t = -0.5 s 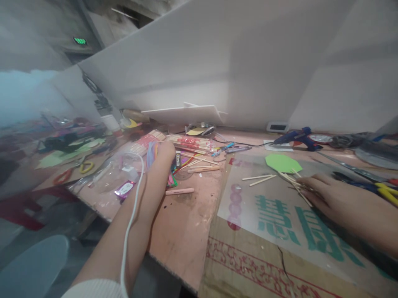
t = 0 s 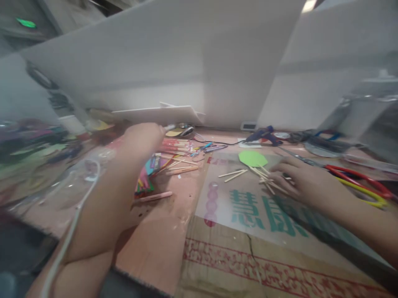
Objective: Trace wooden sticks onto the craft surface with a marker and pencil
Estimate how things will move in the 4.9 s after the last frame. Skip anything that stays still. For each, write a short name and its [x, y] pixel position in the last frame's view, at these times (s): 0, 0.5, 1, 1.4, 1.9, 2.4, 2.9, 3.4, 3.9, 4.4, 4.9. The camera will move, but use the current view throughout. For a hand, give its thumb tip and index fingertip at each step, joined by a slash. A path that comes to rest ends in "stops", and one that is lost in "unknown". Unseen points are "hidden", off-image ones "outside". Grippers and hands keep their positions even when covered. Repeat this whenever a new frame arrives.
gray marker pen: [168, 128] [316, 180] [298, 179] [306, 199] [276, 219] [306, 201] [306, 207] stops
short wooden stick with gray coloring: [231, 173] [231, 173] [231, 173] [243, 191] [266, 226] [264, 211] stops
left hand: [174, 130]/[170, 138] [229, 175]/[222, 182] [224, 172]/[220, 175] unknown
right hand: [270, 177]/[270, 181] [305, 166]/[304, 178] [274, 169]/[275, 183] [277, 190]/[265, 192] [271, 207]/[259, 206] [273, 195]/[266, 197] [272, 208]/[286, 212] [271, 207]/[284, 211] stops

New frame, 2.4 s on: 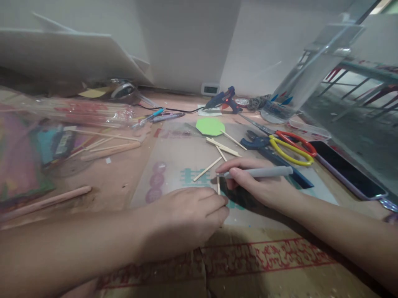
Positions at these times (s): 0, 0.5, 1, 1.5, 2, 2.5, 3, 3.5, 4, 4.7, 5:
gray marker pen: [260, 173] [259, 179] [258, 180] [256, 179] [257, 180] [256, 180] [254, 177] [253, 172] [253, 167] [254, 163] [251, 162]
left hand: [214, 220]/[222, 218] [215, 217]/[218, 220] [211, 215]/[217, 219] [208, 217]/[217, 219] [211, 216]/[214, 220] [210, 216]/[215, 220] [211, 217]/[214, 221] [203, 216]/[215, 221] stops
right hand: [226, 171]/[219, 173] [225, 185]/[238, 187] [224, 184]/[237, 186] [224, 181]/[236, 185] [223, 183]/[235, 186] [223, 183]/[235, 186] [223, 181]/[234, 183] [224, 177]/[236, 180] [224, 170]/[236, 172] [224, 165]/[236, 167] [224, 164]/[236, 167]

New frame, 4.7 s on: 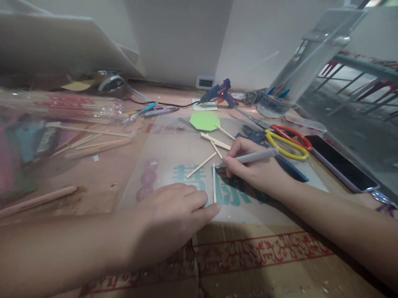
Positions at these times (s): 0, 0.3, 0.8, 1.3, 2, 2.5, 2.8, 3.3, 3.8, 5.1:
gray marker pen: [249, 157] [247, 157] [246, 158] [247, 159] [246, 158] [246, 157] [247, 159] [248, 168] [249, 174] [250, 147]
short wooden stick with gray coloring: [215, 184] [214, 184] [214, 184] [215, 184] [214, 184] [214, 184] [214, 184] [214, 183] [214, 183] [191, 166]
bunch of short wooden sticks: [217, 142] [217, 142] [217, 142] [217, 142] [217, 142] [217, 142] [217, 142] [217, 142] [217, 142] [211, 133]
left hand: [195, 215]/[211, 215] [194, 214]/[212, 214] [194, 213]/[211, 216] [193, 214]/[209, 217] [194, 214]/[210, 216] [194, 214]/[210, 215] [194, 214]/[210, 215] [196, 213]/[208, 217] [196, 213]/[209, 215] [206, 205]/[207, 206]
right hand: [218, 160]/[231, 162] [218, 159]/[230, 162] [219, 159]/[230, 162] [219, 160]/[230, 163] [219, 159]/[230, 162] [218, 160]/[231, 162] [219, 163]/[232, 166] [217, 176]/[231, 176] [218, 181]/[231, 182] [233, 142]/[226, 142]

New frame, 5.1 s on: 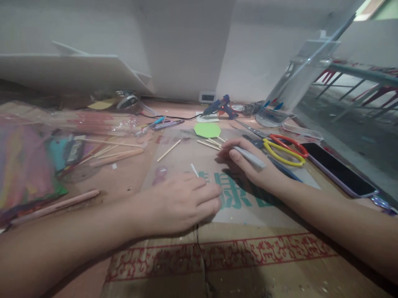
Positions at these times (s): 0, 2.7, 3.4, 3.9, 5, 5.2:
gray marker pen: [248, 156] [269, 172] [262, 153] [261, 153] [266, 149] [264, 158]
short wooden stick with gray coloring: [196, 172] [187, 142] [222, 163] [220, 168] [205, 165] [210, 187]
left hand: [210, 207]/[211, 208] [193, 172]/[199, 173] [218, 208]/[220, 202] [211, 168]/[213, 177] [217, 186]/[213, 182] [213, 207]/[209, 179]
right hand: [232, 151]/[226, 151] [252, 166]/[249, 165] [221, 152]/[221, 159] [224, 147]/[222, 153] [244, 136]/[236, 151] [232, 150]/[236, 154]

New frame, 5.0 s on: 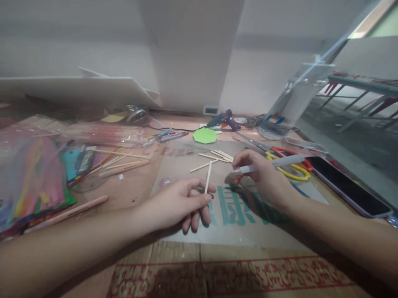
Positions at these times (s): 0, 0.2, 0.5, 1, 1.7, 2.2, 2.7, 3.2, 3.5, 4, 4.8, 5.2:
gray marker pen: [267, 165] [266, 173] [257, 177] [255, 181] [236, 176] [237, 178] [235, 175] [237, 180] [236, 180] [237, 183] [237, 187] [237, 188]
short wooden stick with gray coloring: [208, 178] [213, 201] [208, 193] [212, 193] [211, 194] [212, 194] [211, 194] [211, 194] [211, 194] [211, 195] [211, 198] [210, 198]
left hand: [220, 201]/[216, 196] [216, 223]/[211, 192] [213, 217]/[219, 229] [204, 224]/[214, 225] [201, 223]/[215, 222] [201, 224]/[215, 221] [201, 225]/[215, 221] [201, 230]/[214, 222] [201, 227]/[212, 225] [205, 225]/[210, 228] [202, 222]/[206, 227] [203, 222]/[206, 226]
right hand: [246, 151]/[238, 166] [235, 165]/[238, 169] [226, 170]/[226, 171] [230, 172]/[225, 175] [220, 178]/[226, 180] [220, 181]/[225, 182] [220, 178]/[225, 179] [220, 183]/[226, 184] [220, 183]/[225, 185] [219, 189]/[225, 189] [219, 195]/[226, 196] [219, 199]/[226, 198]

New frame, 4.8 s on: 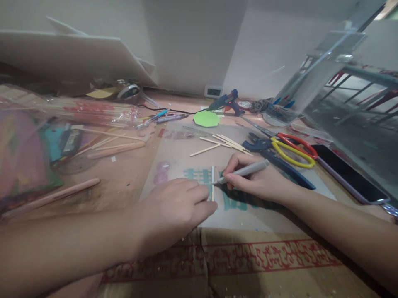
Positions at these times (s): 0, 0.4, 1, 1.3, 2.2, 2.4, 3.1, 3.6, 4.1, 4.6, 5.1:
gray marker pen: [243, 172] [243, 173] [242, 176] [241, 175] [241, 174] [241, 175] [239, 172] [238, 166] [238, 164] [237, 160] [237, 160]
left hand: [204, 207]/[207, 211] [204, 206]/[207, 210] [205, 207]/[208, 210] [205, 207]/[209, 209] [209, 205]/[210, 204] stops
right hand: [222, 180]/[229, 181] [223, 184]/[230, 183] [221, 187]/[228, 185] [222, 185]/[229, 184] [224, 177]/[228, 180] [222, 180]/[227, 182] [221, 172]/[224, 175] [221, 168]/[225, 170] [221, 165]/[225, 167] [221, 160]/[224, 162] [221, 160]/[224, 163]

